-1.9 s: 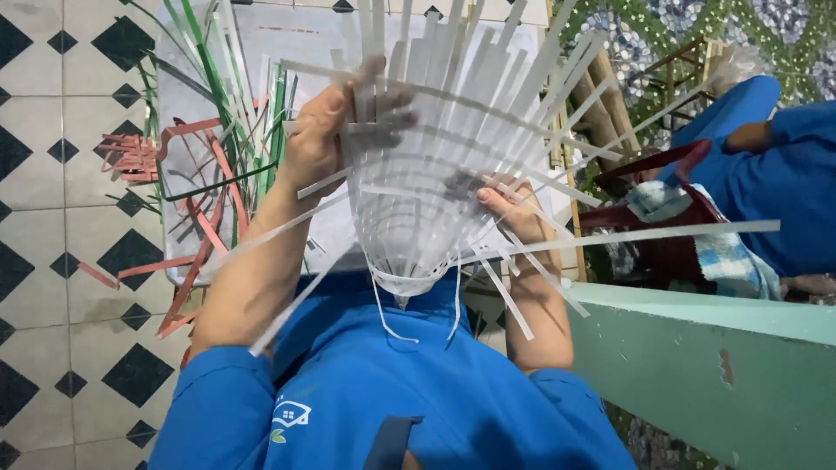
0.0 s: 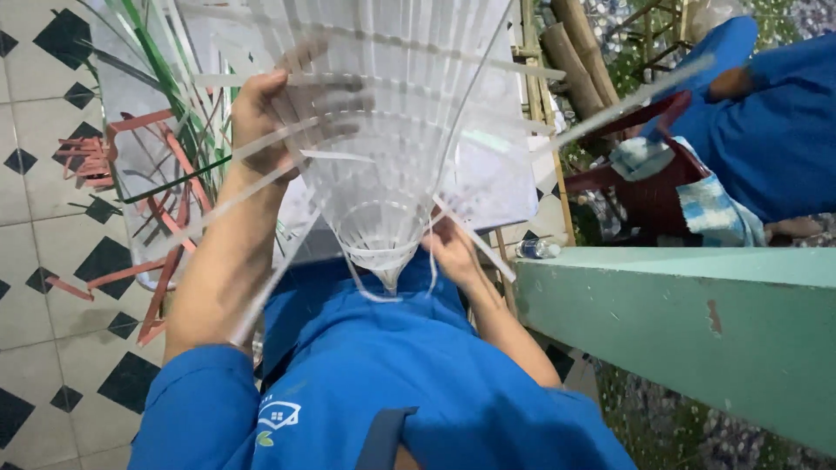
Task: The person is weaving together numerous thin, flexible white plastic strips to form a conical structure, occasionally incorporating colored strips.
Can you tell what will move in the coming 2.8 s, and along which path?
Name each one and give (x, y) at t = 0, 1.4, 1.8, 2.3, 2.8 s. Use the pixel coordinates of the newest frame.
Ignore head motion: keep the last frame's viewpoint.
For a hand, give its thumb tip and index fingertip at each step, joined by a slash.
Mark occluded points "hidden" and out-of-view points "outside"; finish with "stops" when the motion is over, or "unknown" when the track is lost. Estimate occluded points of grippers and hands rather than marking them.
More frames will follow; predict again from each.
woven white plastic strip cone: (385, 144) (367, 148) (362, 141) stops
left hand: (295, 69)/(324, 64) (345, 152)/(362, 116) (333, 141)/(330, 105) (302, 132)/(304, 107) (306, 134)/(333, 106)
right hand: (422, 236)/(426, 205) (409, 199)/(415, 195) (410, 192)/(417, 189) (418, 194)/(426, 193) (416, 194)/(421, 188)

